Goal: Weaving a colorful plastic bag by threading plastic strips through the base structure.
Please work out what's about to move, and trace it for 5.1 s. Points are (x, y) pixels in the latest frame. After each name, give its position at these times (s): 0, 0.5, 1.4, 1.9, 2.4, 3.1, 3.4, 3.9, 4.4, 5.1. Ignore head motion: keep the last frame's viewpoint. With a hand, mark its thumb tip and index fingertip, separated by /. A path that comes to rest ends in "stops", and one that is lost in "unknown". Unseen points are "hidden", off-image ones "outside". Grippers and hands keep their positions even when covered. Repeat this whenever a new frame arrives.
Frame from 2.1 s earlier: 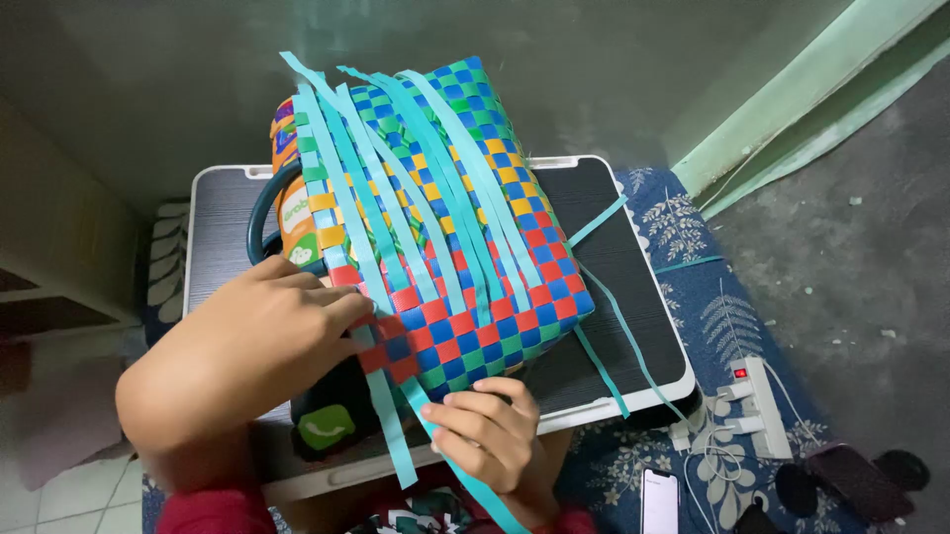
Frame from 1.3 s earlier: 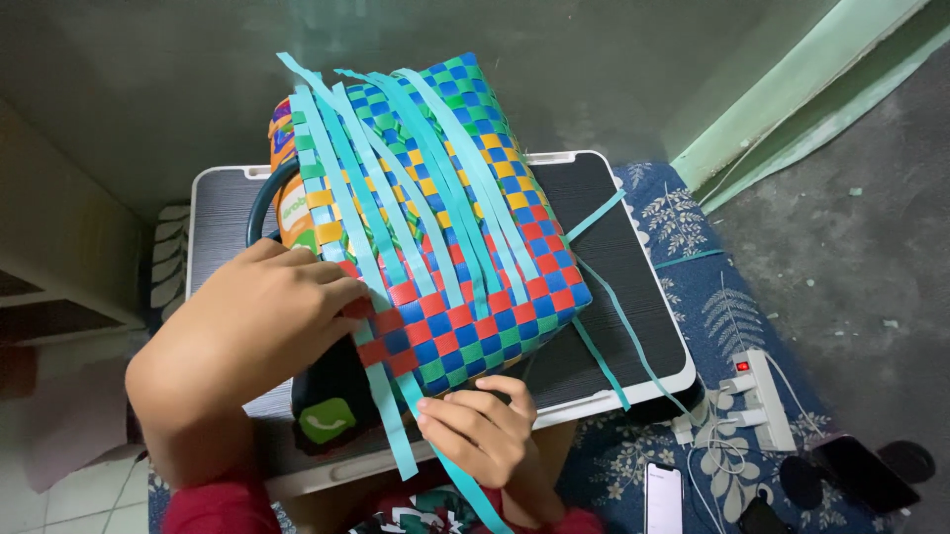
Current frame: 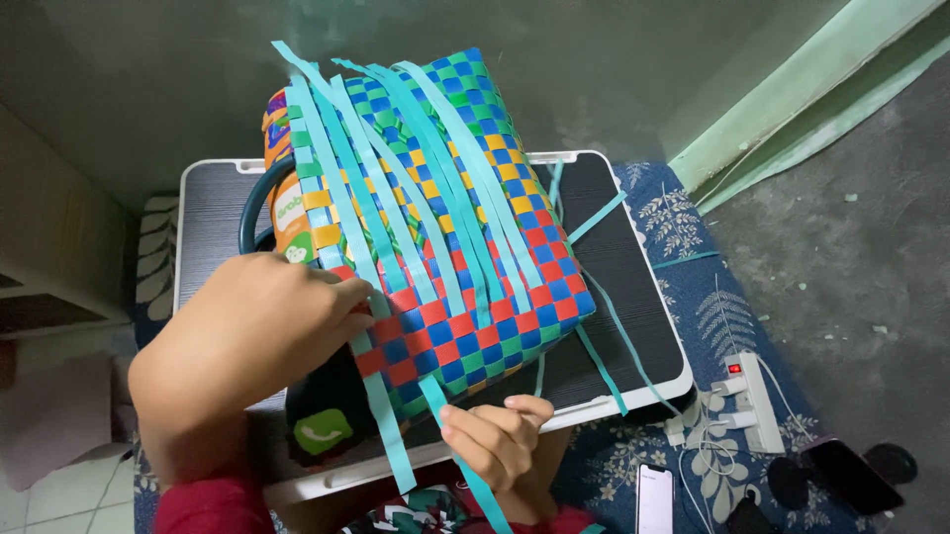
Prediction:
long teal plastic strip: (487, 501) (491, 486) (491, 468) (511, 466) (446, 476) (498, 472) (485, 465) (463, 460) (465, 434) (456, 425)
left hand: (359, 326)/(323, 320) (362, 325)/(329, 318) (363, 329)/(334, 317) (368, 328)/(331, 322) (390, 331)/(335, 337) (384, 320)/(325, 328) (384, 320)/(321, 326) (398, 244)/(351, 234) (388, 250)/(346, 238) (402, 276)/(354, 259)
right hand: (456, 424)/(447, 430) (431, 377)/(435, 382) (436, 377)/(424, 373) (431, 360)/(419, 354) (432, 384)/(414, 389) (436, 366)/(427, 371) (442, 362)/(431, 373) (434, 371)/(419, 379) (427, 365)/(422, 358) (424, 362)/(419, 353)

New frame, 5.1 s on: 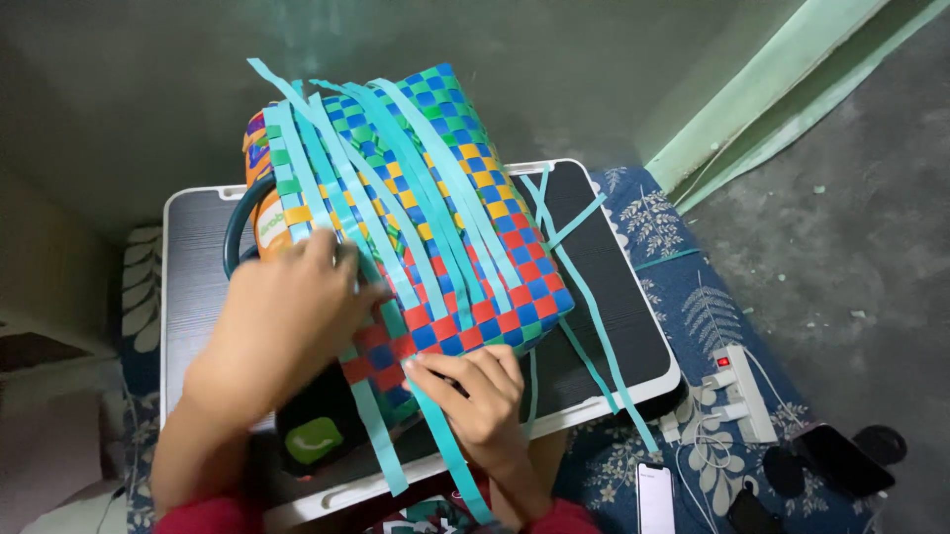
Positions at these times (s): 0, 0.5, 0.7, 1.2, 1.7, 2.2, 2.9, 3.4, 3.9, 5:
long teal plastic strip: (442, 433) (434, 433) (433, 435) (414, 384) (367, 276) (359, 263) (369, 258) (378, 258) (363, 260) (374, 260)
left hand: (385, 292)/(337, 279) (404, 333)/(367, 297) (405, 324)/(373, 328) (401, 312)/(378, 300) (304, 126)/(265, 149) (304, 134)/(274, 66) (325, 152)/(333, 139) (316, 153)/(328, 139) (312, 149)/(313, 134) (331, 154)/(338, 147)
right hand: (409, 373)/(403, 365) (429, 387)/(402, 388) (417, 396)/(395, 388) (393, 429)/(417, 349) (393, 424)/(400, 362) (405, 414)/(399, 389) (408, 427)/(413, 381) (415, 411)/(420, 382) (417, 382)/(425, 373) (409, 375)/(429, 373)

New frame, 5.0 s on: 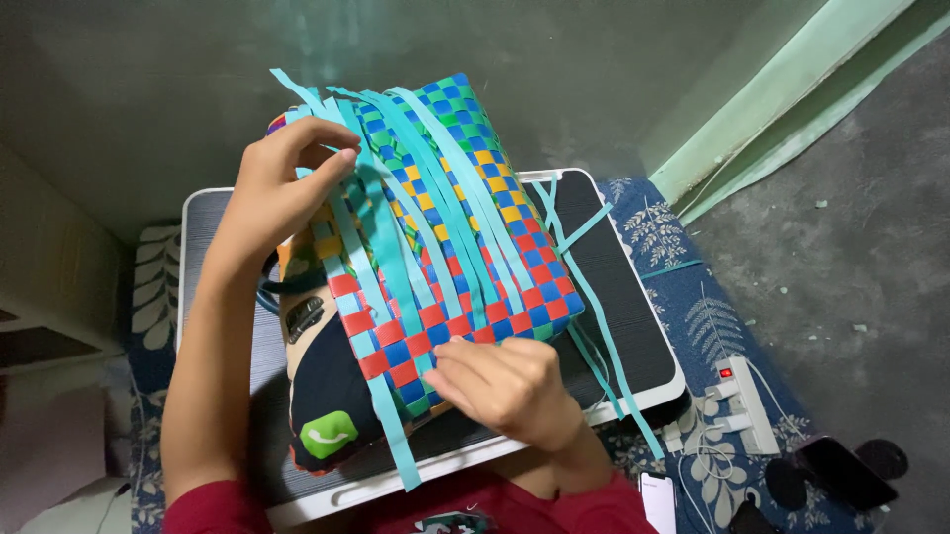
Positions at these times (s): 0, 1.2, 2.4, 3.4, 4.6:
multicolored woven plastic bag: (435, 245) (435, 248) (436, 230) (433, 232) (454, 238)
long teal plastic strip: (390, 257) (376, 242) (371, 206) (366, 197) (333, 208)
left hand: (351, 154)/(357, 148) (392, 195)/(389, 169) (398, 324)/(414, 298) (472, 316)/(424, 289) (387, 220)/(327, 201)
right hand: (421, 369)/(441, 368) (417, 414)/(420, 369) (450, 381)/(456, 334) (446, 392)/(450, 338) (546, 392)/(555, 377)

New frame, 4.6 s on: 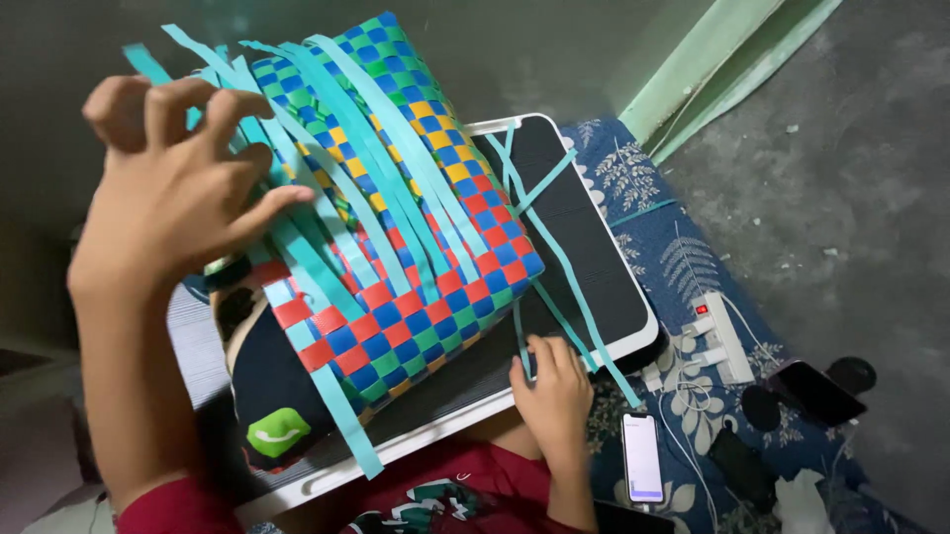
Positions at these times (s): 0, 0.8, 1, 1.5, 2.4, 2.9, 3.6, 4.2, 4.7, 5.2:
long teal plastic strip: (245, 193) (202, 204) (132, 160) (297, 286) (575, 330) (560, 433) (633, 441) (610, 430) (600, 433) (610, 425)
left hand: (311, 201)/(240, 184) (281, 220)/(194, 204) (242, 236)/(187, 199) (374, 352)/(332, 297) (411, 287)/(418, 282) (430, 313)/(427, 308) (443, 336)/(467, 284) (442, 343)/(463, 283) (441, 347)/(468, 284) (446, 347)/(477, 286)
right hand: (519, 361)/(527, 345) (516, 356)/(528, 334) (522, 351)/(536, 326) (484, 389)/(506, 348) (517, 404)/(576, 364) (461, 372)/(450, 342) (579, 370)/(576, 364) (570, 364)/(549, 347) (548, 348)/(541, 342) (553, 340)/(544, 335)

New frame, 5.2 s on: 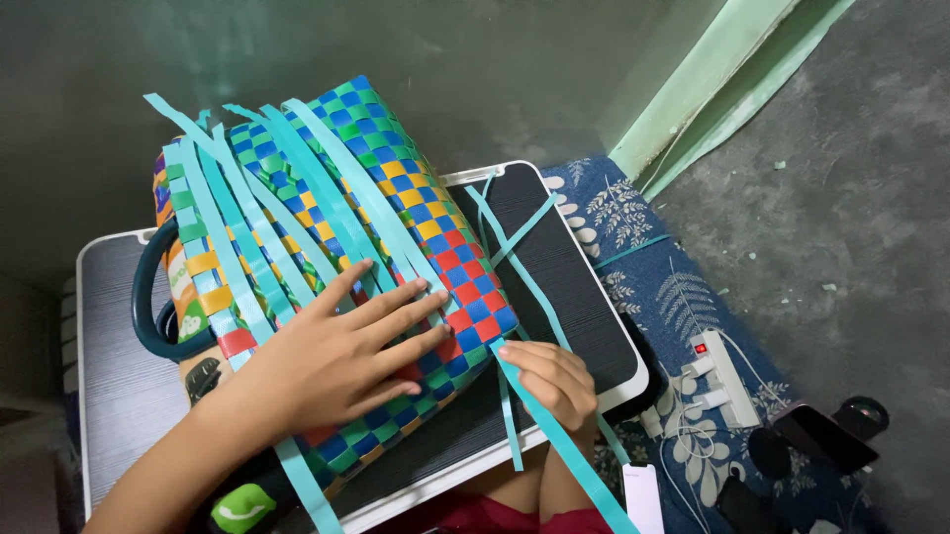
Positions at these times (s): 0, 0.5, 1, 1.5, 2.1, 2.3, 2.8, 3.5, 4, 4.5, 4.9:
long teal plastic strip: (582, 472) (604, 465) (604, 458) (569, 464) (557, 462) (550, 438) (539, 419) (512, 358) (505, 352) (479, 308) (471, 294)
right hand: (524, 383)/(516, 377) (528, 373)/(523, 373) (517, 359)/(508, 356) (506, 362)/(503, 362) (502, 368)/(502, 370) (486, 347)/(487, 342) (491, 343)/(492, 337) (517, 364)/(514, 365) (529, 384)/(523, 386) (516, 370)/(513, 373) (525, 351)/(514, 352)

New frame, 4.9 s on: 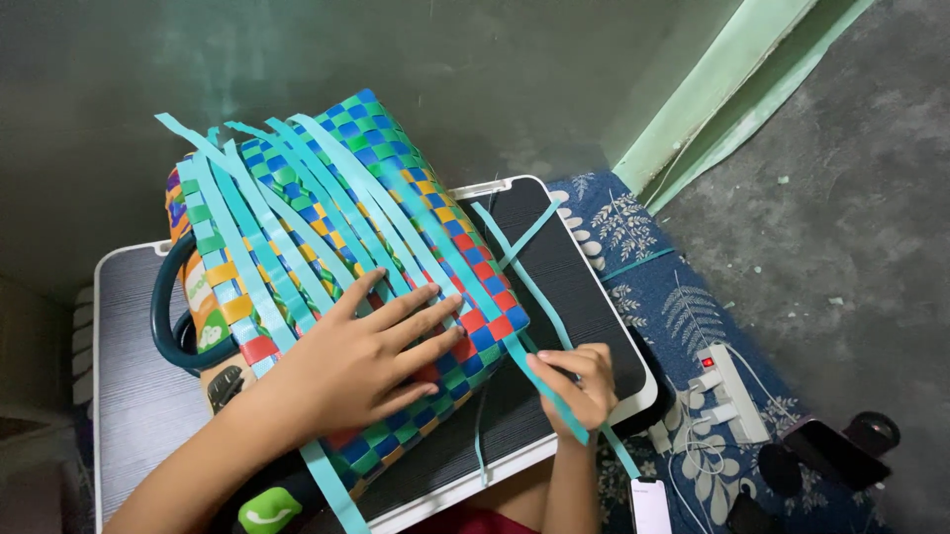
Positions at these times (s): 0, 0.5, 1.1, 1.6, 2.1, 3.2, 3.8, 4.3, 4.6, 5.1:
long teal plastic strip: (482, 301) (475, 294) (446, 249) (430, 233) (427, 226) (442, 200) stops
right hand: (536, 358)/(524, 359) (542, 389)/(541, 390) (501, 359)/(503, 354) (505, 340)/(501, 337) (526, 354)/(513, 347) (498, 331)/(511, 331) (550, 285)/(561, 285) (503, 320)/(502, 307) (497, 323)/(506, 315) (501, 271)/(486, 268)

